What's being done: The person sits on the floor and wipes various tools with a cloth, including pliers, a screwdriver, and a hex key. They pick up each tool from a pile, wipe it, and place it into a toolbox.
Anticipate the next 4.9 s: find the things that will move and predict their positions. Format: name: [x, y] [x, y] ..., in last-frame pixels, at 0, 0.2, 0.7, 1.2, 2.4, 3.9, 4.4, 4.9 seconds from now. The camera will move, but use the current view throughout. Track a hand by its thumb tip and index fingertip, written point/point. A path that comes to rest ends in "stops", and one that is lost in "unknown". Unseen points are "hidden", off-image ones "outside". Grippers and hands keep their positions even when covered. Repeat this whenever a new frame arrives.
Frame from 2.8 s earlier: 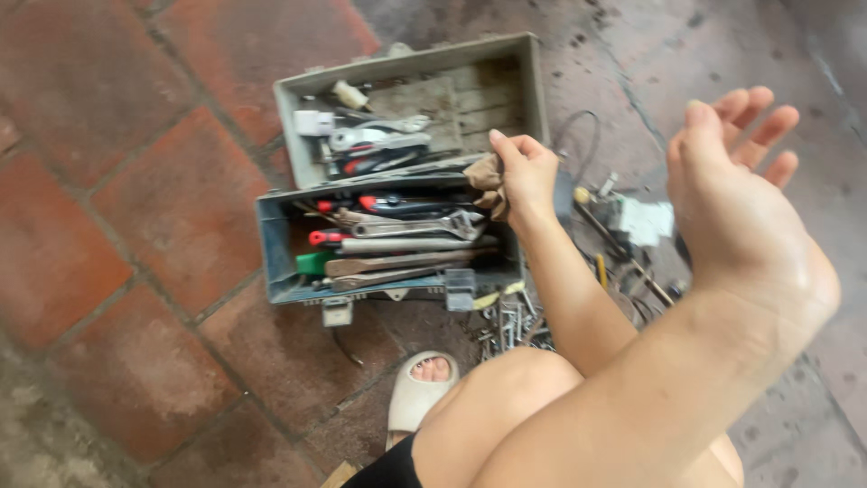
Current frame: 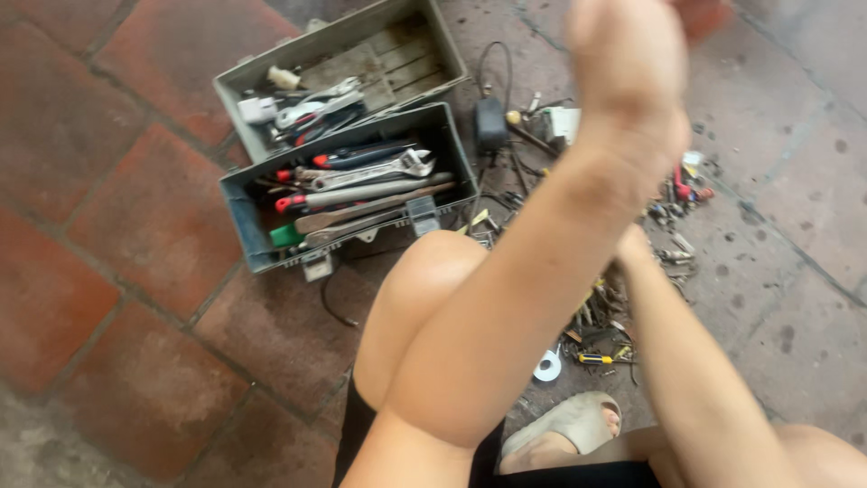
brown wiping cloth: hidden hidden [836, 249] outside outside outside outside outside
right hand: [591, 239]/[602, 237] [647, 220]/[666, 228] outside/[861, 178] outside outside outside outside outside

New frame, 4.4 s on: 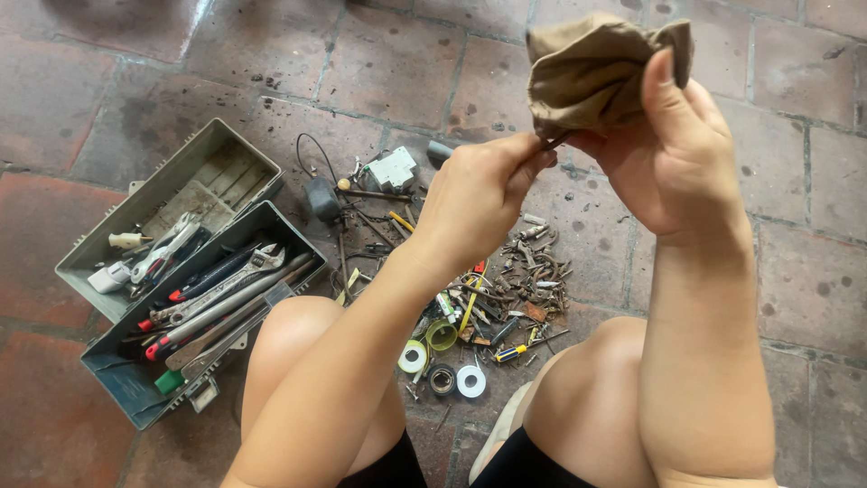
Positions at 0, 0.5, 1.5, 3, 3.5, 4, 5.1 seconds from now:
brown wiping cloth: [600, 73] [604, 98] [589, 54] [511, 184] [633, 69] [555, 83] [604, 73]
long rusty hex key: [553, 141] [551, 150] [549, 126] [463, 120] [468, 44] [606, 49] [607, 81]
left hand: [545, 155]/[548, 150] [552, 160]/[533, 151] [539, 116]/[545, 144] [445, 49]/[437, 52] [399, 42]/[406, 55] [528, 111]/[531, 129] [574, 138]/[563, 133]
right hand: [672, 68]/[609, 58] [601, 65]/[598, 74] [647, 66]/[581, 39] [512, 167]/[510, 161] [658, 42]/[630, 41] [621, 54]/[541, 65] [660, 56]/[597, 56]

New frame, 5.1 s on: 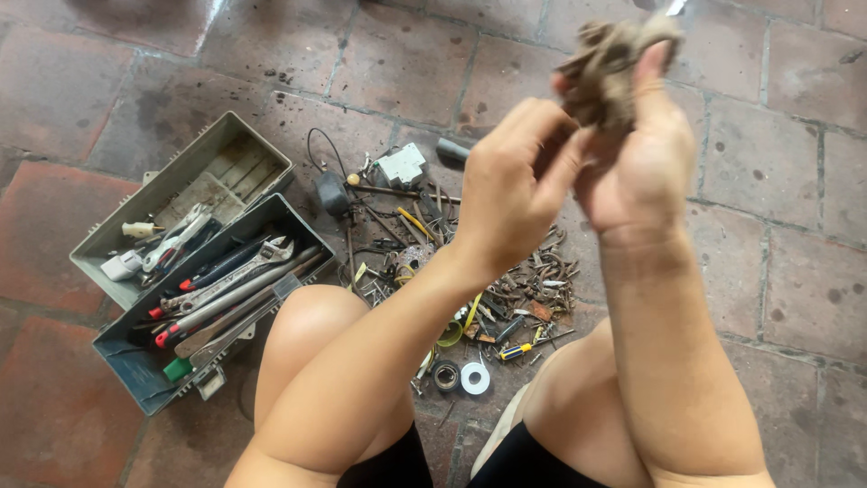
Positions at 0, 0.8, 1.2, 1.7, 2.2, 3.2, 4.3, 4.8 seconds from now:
brown wiping cloth: [614, 73] [702, 65] [592, 95] [571, 76] [633, 65] [510, 198] [677, 28] [499, 54]
long rusty hex key: [616, 81] [581, 101] [491, 67] [526, 138] [586, 137] hidden outside [576, 13]
left hand: [583, 137]/[572, 132] [535, 85]/[522, 117] [510, 69]/[522, 64] [527, 91]/[535, 97] [576, 175]/[561, 172] [545, 233]/[531, 132] [369, 33]/[398, 87] [473, 85]/[490, 125]
right hand: [670, 57]/[607, 56] [768, 41]/[699, 70] [637, 59]/[581, 91] [618, 65]/[565, 68] [661, 55]/[633, 53] [512, 223]/[515, 190] [688, 15]/outside [519, 56]/[482, 48]

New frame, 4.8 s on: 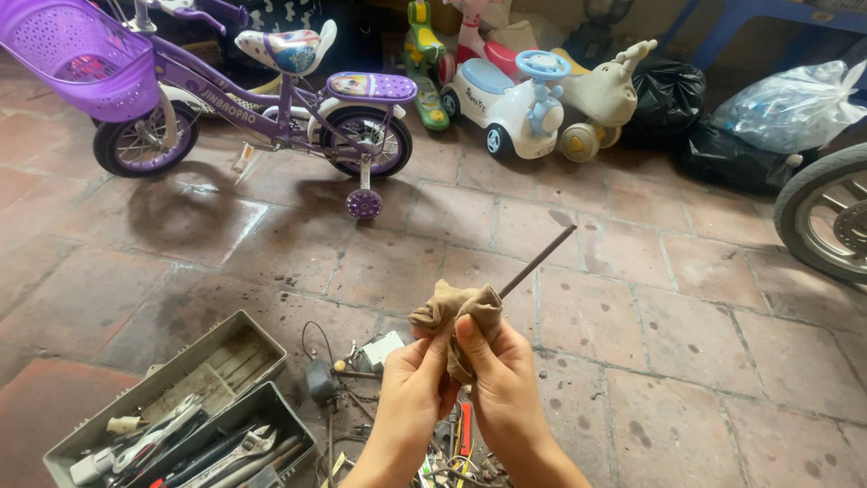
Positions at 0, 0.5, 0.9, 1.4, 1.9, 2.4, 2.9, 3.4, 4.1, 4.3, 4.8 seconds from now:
brown wiping cloth: [457, 319] [516, 322] [586, 300] [457, 362] [561, 321] [501, 334] [548, 315] [519, 297] [523, 306] [497, 313] [507, 301]
long rusty hex key: [512, 285] [556, 303] [501, 345] [515, 349] [529, 353] [530, 306] [517, 373] [498, 371] [491, 354] [470, 334] [483, 357]
left hand: [439, 333]/[457, 365] [461, 346]/[458, 396] [437, 363]/[437, 406] [438, 365]/[438, 385] [495, 399]/[491, 379] [480, 381]/[490, 357] [512, 432]/[508, 418] [498, 417]/[492, 401] [487, 386]/[488, 387] [470, 359]/[472, 374] [476, 370]/[491, 400]
right hand: [472, 324]/[443, 311] [523, 331]/[506, 315] [608, 297]/[581, 285] [458, 403]/[461, 355] [580, 319]/[546, 311] [520, 337]/[493, 331] [558, 308]/[535, 301] [526, 293]/[506, 286] [515, 302]/[500, 301] [490, 313]/[482, 311] [519, 304]/[492, 285]

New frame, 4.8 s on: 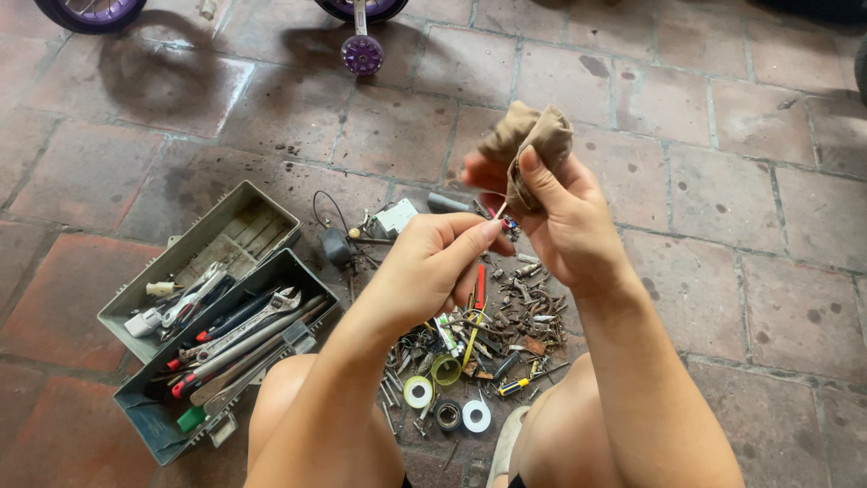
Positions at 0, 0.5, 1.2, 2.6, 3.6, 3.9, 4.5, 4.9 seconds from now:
brown wiping cloth: [530, 149] [519, 175] [528, 167] [578, 158] [485, 207] [522, 191] [613, 147] [511, 170]
long rusty hex key: [500, 211] [472, 212] [479, 203] [504, 200] [435, 191] [435, 184] [444, 100] [551, 146]
left hand: [493, 223]/[507, 255] [471, 218]/[461, 213] [476, 212]/[473, 205] [479, 219]/[476, 212] [409, 160]/[413, 156] [380, 149]/[386, 146] [383, 157]/[399, 161] [476, 190]/[486, 195]
right hand: [544, 149]/[513, 135] [503, 172]/[498, 161] [527, 175]/[499, 153] [589, 145]/[549, 138] [468, 230]/[474, 226] [499, 210]/[491, 195] [647, 113]/[592, 124] [528, 150]/[490, 154]

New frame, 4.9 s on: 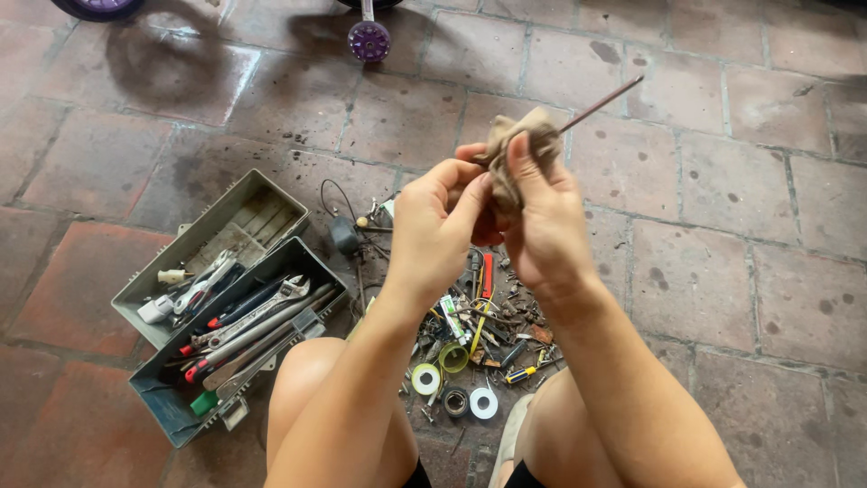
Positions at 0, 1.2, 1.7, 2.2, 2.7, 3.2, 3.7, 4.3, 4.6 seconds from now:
brown wiping cloth: [520, 153] [548, 138] [583, 125] [560, 139] [504, 167] [517, 167] [530, 144] [378, 137] [308, 173]
long rusty hex key: [562, 129] [533, 150] [539, 166] [539, 108] [465, 112] [423, 145] [434, 128] [302, 160] [259, 196]
left hand: [483, 174]/[493, 180] [465, 162]/[476, 189] [522, 206]/[510, 229] [503, 177]/[503, 215] [431, 130]/[418, 105] [348, 105]/[360, 107] [363, 116]/[368, 116] [311, 135]/[325, 134] [266, 128]/[280, 121]
right hand: [538, 133]/[499, 137] [549, 126]/[519, 129] [589, 105]/[563, 116] [584, 113]/[544, 121] [483, 180]/[483, 163] [498, 184]/[492, 163] [522, 129]/[511, 144] [369, 145]/[362, 154] [302, 160]/[303, 164]

